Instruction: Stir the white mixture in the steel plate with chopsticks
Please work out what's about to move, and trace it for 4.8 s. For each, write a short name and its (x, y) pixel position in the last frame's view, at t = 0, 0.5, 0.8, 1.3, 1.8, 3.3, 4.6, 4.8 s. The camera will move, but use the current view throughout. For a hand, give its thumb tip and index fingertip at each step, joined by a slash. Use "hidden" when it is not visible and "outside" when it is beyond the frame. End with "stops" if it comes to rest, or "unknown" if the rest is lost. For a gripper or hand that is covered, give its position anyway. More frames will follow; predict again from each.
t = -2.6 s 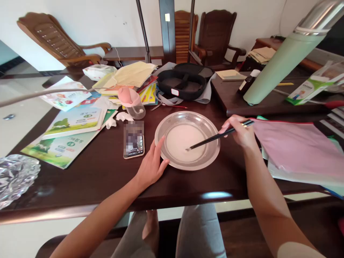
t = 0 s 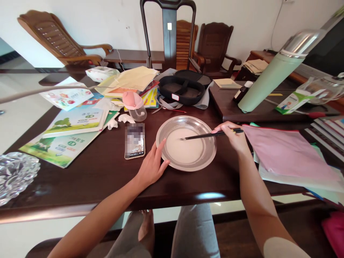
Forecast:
pair of black chopsticks: (212, 135) (215, 134) (206, 139) (207, 137) (211, 134) (220, 137) (218, 135) (210, 142)
right hand: (220, 125)/(216, 131) (224, 123)/(220, 129) (215, 130)/(212, 136) (217, 128)/(214, 133) (220, 125)/(216, 130) (228, 121)/(223, 129) (228, 121)/(222, 128) (218, 128)/(213, 135)

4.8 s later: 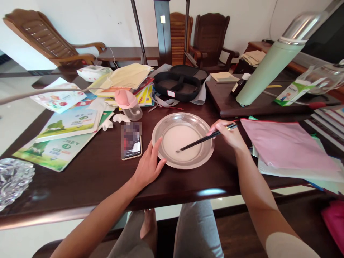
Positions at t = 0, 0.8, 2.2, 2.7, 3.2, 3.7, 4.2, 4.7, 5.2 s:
pair of black chopsticks: (206, 138) (215, 132) (208, 132) (209, 132) stops
right hand: (214, 123)/(210, 131) (224, 116)/(218, 125) (216, 121)/(211, 127) (217, 121)/(213, 126) (217, 120)/(212, 126) (218, 119)/(214, 125) (217, 120)/(212, 125) (217, 120)/(213, 126) (219, 118)/(215, 124)

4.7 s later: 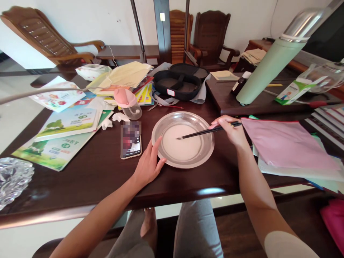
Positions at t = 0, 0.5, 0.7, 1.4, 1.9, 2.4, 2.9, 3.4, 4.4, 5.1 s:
pair of black chopsticks: (209, 130) (211, 129) (216, 135) (204, 134) (205, 134) (205, 131) (203, 134) (203, 135) (208, 137) (204, 134)
right hand: (217, 119)/(213, 125) (220, 117)/(215, 123) (223, 116)/(218, 125) (211, 125)/(209, 129) (213, 123)/(209, 128) (213, 122)/(209, 128) (210, 125)/(207, 131) (211, 125)/(207, 132) (216, 122)/(211, 130) (212, 124)/(208, 131)

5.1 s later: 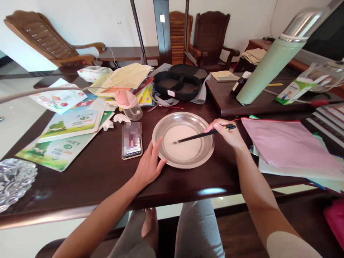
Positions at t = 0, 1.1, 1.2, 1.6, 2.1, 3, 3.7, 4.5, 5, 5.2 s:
pair of black chopsticks: (204, 134) (206, 133) (213, 130) (206, 132) (205, 132) (207, 138) (210, 129) (217, 135) (216, 131) (210, 137)
right hand: (212, 124)/(208, 131) (214, 122)/(210, 129) (222, 117)/(217, 124) (213, 123)/(209, 128) (213, 123)/(209, 129) (214, 125)/(210, 131) (218, 119)/(213, 125) (226, 117)/(220, 127) (225, 115)/(219, 124) (218, 122)/(212, 130)

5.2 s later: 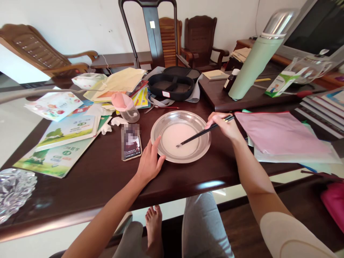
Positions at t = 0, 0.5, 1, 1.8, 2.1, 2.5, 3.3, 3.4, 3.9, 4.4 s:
pair of black chopsticks: (205, 131) (207, 132) (210, 130) (206, 125) (204, 133) (209, 132) (212, 127) (210, 133) (206, 133) (203, 131)
right hand: (212, 116)/(207, 125) (213, 116)/(209, 125) (215, 113)/(212, 123) (213, 112)/(209, 121) (210, 118)/(206, 126) (214, 115)/(210, 125) (219, 109)/(214, 120) (215, 114)/(211, 125) (212, 117)/(209, 125) (210, 117)/(206, 125)

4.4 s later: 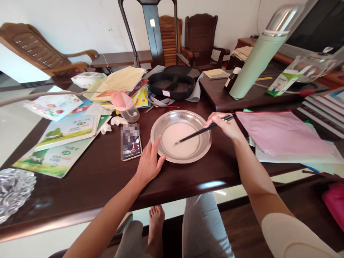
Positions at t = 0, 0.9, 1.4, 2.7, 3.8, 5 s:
pair of black chopsticks: (204, 130) (204, 131) (203, 131) (215, 126) (210, 130) (204, 125)
right hand: (211, 117)/(207, 125) (210, 118)/(206, 126) (211, 118)/(206, 126) (223, 107)/(217, 118) (218, 111)/(213, 122) (212, 113)/(207, 122)

